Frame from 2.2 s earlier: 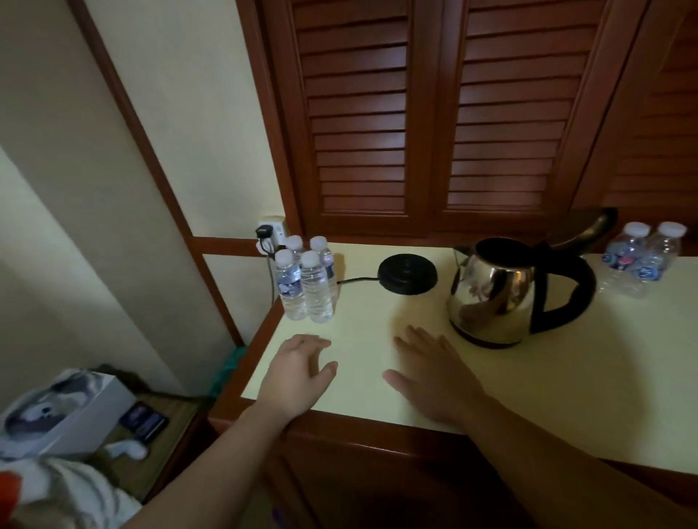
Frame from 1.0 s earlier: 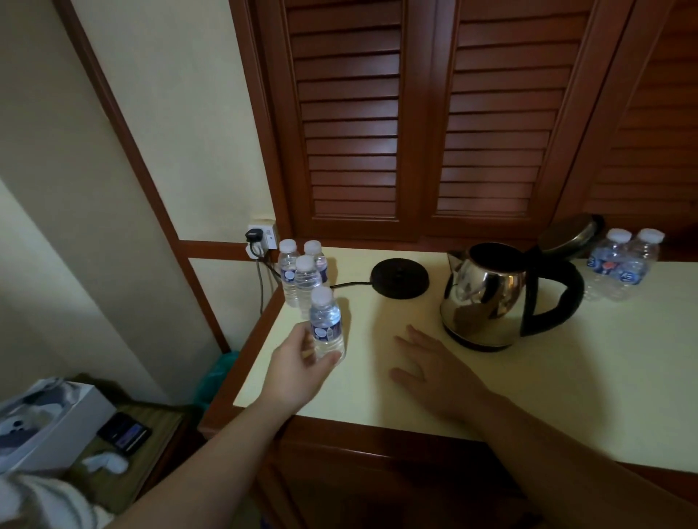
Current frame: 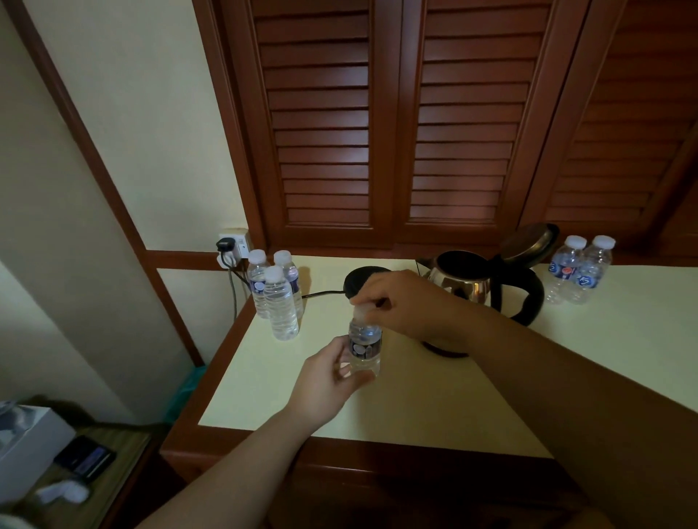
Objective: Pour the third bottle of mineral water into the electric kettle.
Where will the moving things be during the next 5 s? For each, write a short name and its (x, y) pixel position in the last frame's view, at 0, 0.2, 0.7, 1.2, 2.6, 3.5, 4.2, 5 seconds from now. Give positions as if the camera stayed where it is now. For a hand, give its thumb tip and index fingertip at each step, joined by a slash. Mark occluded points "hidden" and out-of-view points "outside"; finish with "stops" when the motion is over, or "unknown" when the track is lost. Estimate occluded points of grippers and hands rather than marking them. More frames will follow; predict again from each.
small water bottle with blue label: (365, 345) (365, 342) (365, 342) (373, 334) (411, 243) (402, 222) (408, 211) (432, 197)
white bottle cap: (365, 311) (364, 306) (392, 303) hidden hidden (436, 378) stops
left hand: (374, 373)/(363, 349) (372, 370)/(363, 343) (373, 374)/(362, 342) (385, 350)/(375, 328) (407, 263)/(412, 226) (398, 243)/(406, 204) (399, 230)/(412, 190) (417, 212)/(442, 179)
right hand: (367, 311)/(353, 303) (349, 316)/(366, 303) (389, 304)/(382, 286) (436, 389)/(442, 369) (476, 390)/(493, 342) stops

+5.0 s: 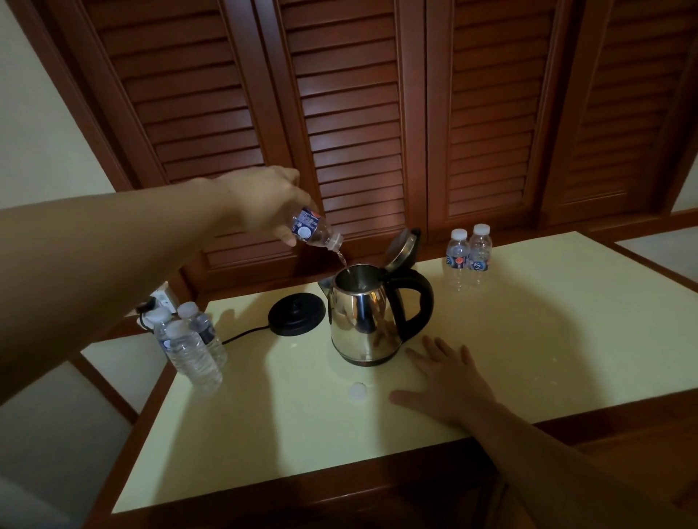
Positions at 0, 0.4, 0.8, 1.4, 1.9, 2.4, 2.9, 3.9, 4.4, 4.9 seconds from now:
small water bottle with blue label: (306, 226) (312, 232) (301, 270) (289, 375) (311, 378) (379, 368) (470, 346) (518, 320) (507, 314) (493, 291)
white bottle cap: (358, 390) (358, 390) (354, 384) (349, 372) (343, 361) (414, 350) (502, 331) (554, 308) (544, 295) (494, 262)
left hand: (297, 242)/(316, 207) (305, 250)/(316, 211) (313, 287)/(300, 266) (299, 395)/(296, 357) (320, 397)/(319, 359) (389, 390)/(384, 349) (478, 367)/(464, 328) (521, 344)/(515, 306) (516, 334)/(497, 304) (511, 317)/(480, 295)
right hand: (393, 392)/(407, 343) (395, 392)/(408, 344) (394, 393)/(407, 345) (346, 401)/(357, 384) (341, 360)/(344, 351) (418, 355)/(408, 341) (501, 339)/(495, 330) (537, 302)/(550, 322) (532, 296)/(530, 304) (530, 309)/(535, 310)

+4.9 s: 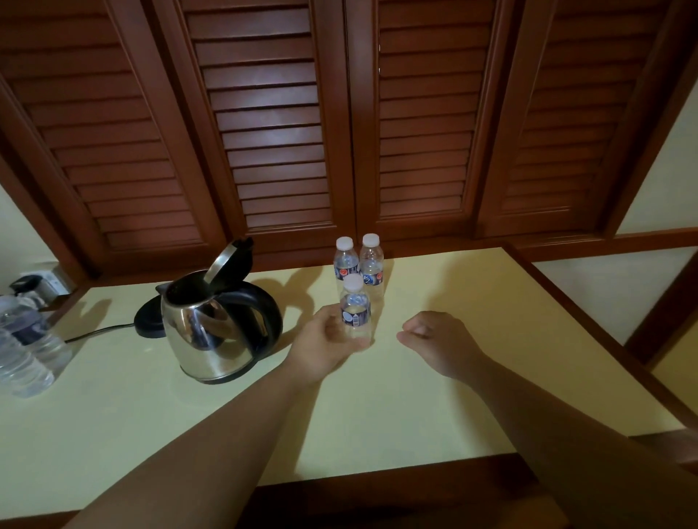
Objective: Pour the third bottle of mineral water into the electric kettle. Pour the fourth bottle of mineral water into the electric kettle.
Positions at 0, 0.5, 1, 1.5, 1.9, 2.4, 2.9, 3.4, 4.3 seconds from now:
small water bottle with blue label: (356, 313) (359, 307) (377, 285) stops
clear water bottle without label: (15, 363) (15, 363) (15, 363) (15, 363) (15, 363) (15, 363) (13, 357) (85, 368) (118, 391)
white bottle cap: (353, 282) (357, 277) (375, 257) stops
white bottle cap: outside outside outside outside outside outside outside (55, 338) (33, 367)
left hand: (369, 345)/(350, 314) (353, 360)/(332, 323) (351, 360)/(331, 324) (349, 362)/(332, 323) (303, 403)/(306, 370) (85, 451)/(101, 418) (9, 392)/outside (69, 401)/(65, 380) (90, 431)/(99, 396)
right hand: (399, 335)/(406, 338) (345, 339)/(361, 325) (365, 315)/(383, 305) (363, 315)/(397, 295) (323, 369)/(335, 363) (91, 439)/(129, 395) (82, 442)/(123, 388) (64, 401)/(105, 354) (7, 374)/(40, 350)

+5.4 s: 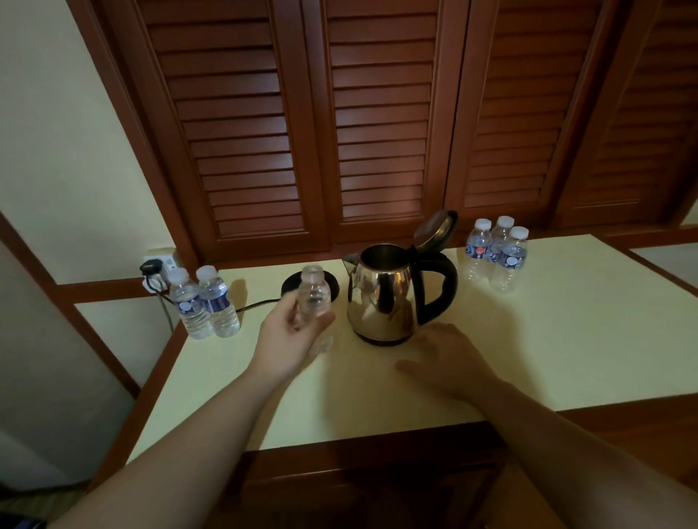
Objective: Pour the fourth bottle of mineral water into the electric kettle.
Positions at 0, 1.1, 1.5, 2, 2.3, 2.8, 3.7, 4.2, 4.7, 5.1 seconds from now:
clear water bottle without label: (314, 308) (328, 244) (319, 238) (318, 234) (320, 231) (330, 227) (353, 225) (334, 241) (312, 331) (322, 343)
white bottle cap: hidden hidden (386, 361) (386, 361) (386, 361) (386, 361) (386, 361) (379, 352) (371, 341) (364, 332)
left hand: (333, 314)/(327, 299) (335, 263)/(341, 232) (324, 257)/(334, 223) (326, 254)/(334, 218) (327, 250)/(335, 214) (334, 247)/(346, 214) (356, 247)/(372, 214) (351, 253)/(333, 235) (324, 352)/(309, 320) (330, 362)/(324, 327)
right hand: (396, 362)/(410, 335) (408, 372)/(420, 329) (409, 372)/(420, 329) (409, 371)/(420, 329) (409, 370)/(420, 329) (410, 369)/(421, 330) (411, 368)/(420, 329) (409, 368)/(420, 330) (376, 364)/(383, 347) (361, 332)/(364, 325)

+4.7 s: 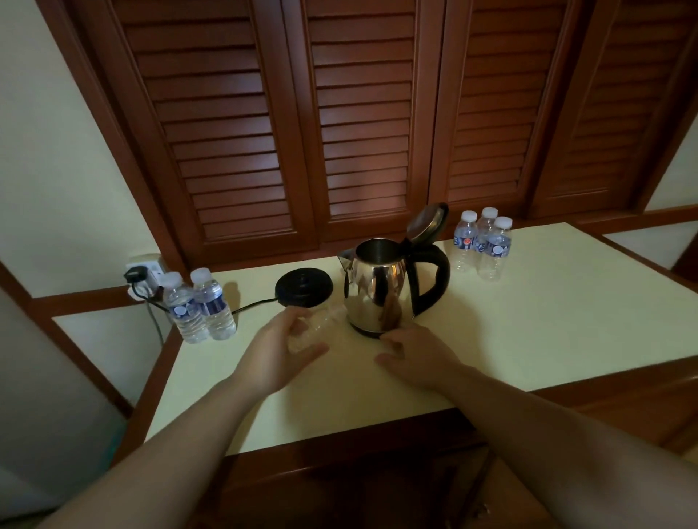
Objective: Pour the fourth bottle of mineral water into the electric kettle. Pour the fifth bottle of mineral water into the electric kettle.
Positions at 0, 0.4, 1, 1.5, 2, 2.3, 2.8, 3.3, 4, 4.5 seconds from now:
clear water bottle without label: (313, 327) (324, 338) (389, 328) (477, 312) (506, 291) (489, 272) (477, 254) stops
white bottle cap: (373, 333) (366, 324) (424, 319) (513, 297) (536, 272) (493, 245) (482, 228) stops
left hand: (327, 346)/(310, 316) (333, 356)/(325, 322) (400, 347)/(397, 311) (495, 332)/(480, 296) (523, 307)/(504, 284) (504, 276)/(483, 265) (487, 260)/(464, 250) (500, 290)/(478, 282) (324, 383)/(325, 359) (215, 351)/(180, 322)
right hand: (377, 355)/(382, 339) (363, 324)/(365, 317) (425, 320)/(423, 321) (506, 291)/(512, 308) (538, 272)/(548, 293) (529, 302)/(526, 280) (527, 305)/(519, 281) (529, 305)/(520, 282) (359, 376)/(355, 346) (292, 380)/(301, 337)

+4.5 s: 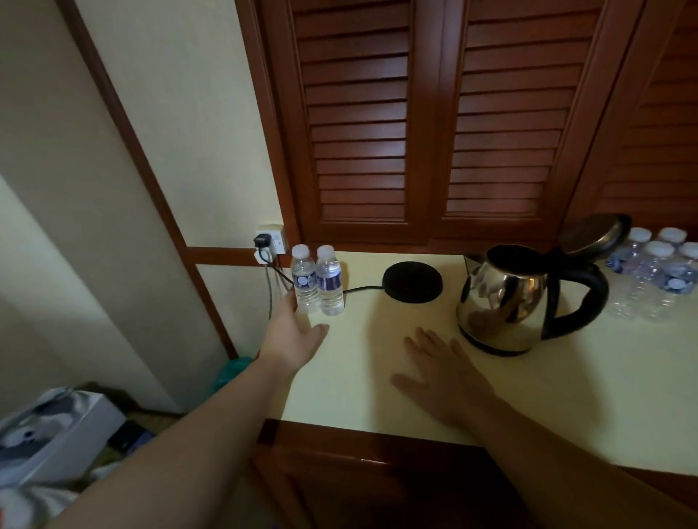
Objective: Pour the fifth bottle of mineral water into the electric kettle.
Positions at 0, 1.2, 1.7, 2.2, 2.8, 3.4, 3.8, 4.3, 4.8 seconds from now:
small water bottle with blue and red label: (305, 280) (356, 317) (425, 339) (430, 343) (432, 345) (421, 319) (451, 255) (460, 244) (455, 232)
white bottle cap: (300, 251) (354, 285) (432, 304) (438, 301) (451, 299) (455, 338) (457, 361) (459, 387) (459, 387)
left hand: (327, 326)/(302, 292) (376, 332)/(364, 309) (442, 361)/(432, 337) (442, 365)/(435, 344) (446, 368)/(435, 341) (439, 335)/(421, 309) (466, 269)/(455, 239) (461, 264)/(469, 225) (455, 248)/(470, 210)
right hand: (396, 373)/(407, 332) (422, 353)/(429, 319) (421, 307)/(443, 309) (436, 311)/(421, 289) (451, 300)/(438, 284) (473, 388)/(475, 357) (550, 380)/(572, 342) stops

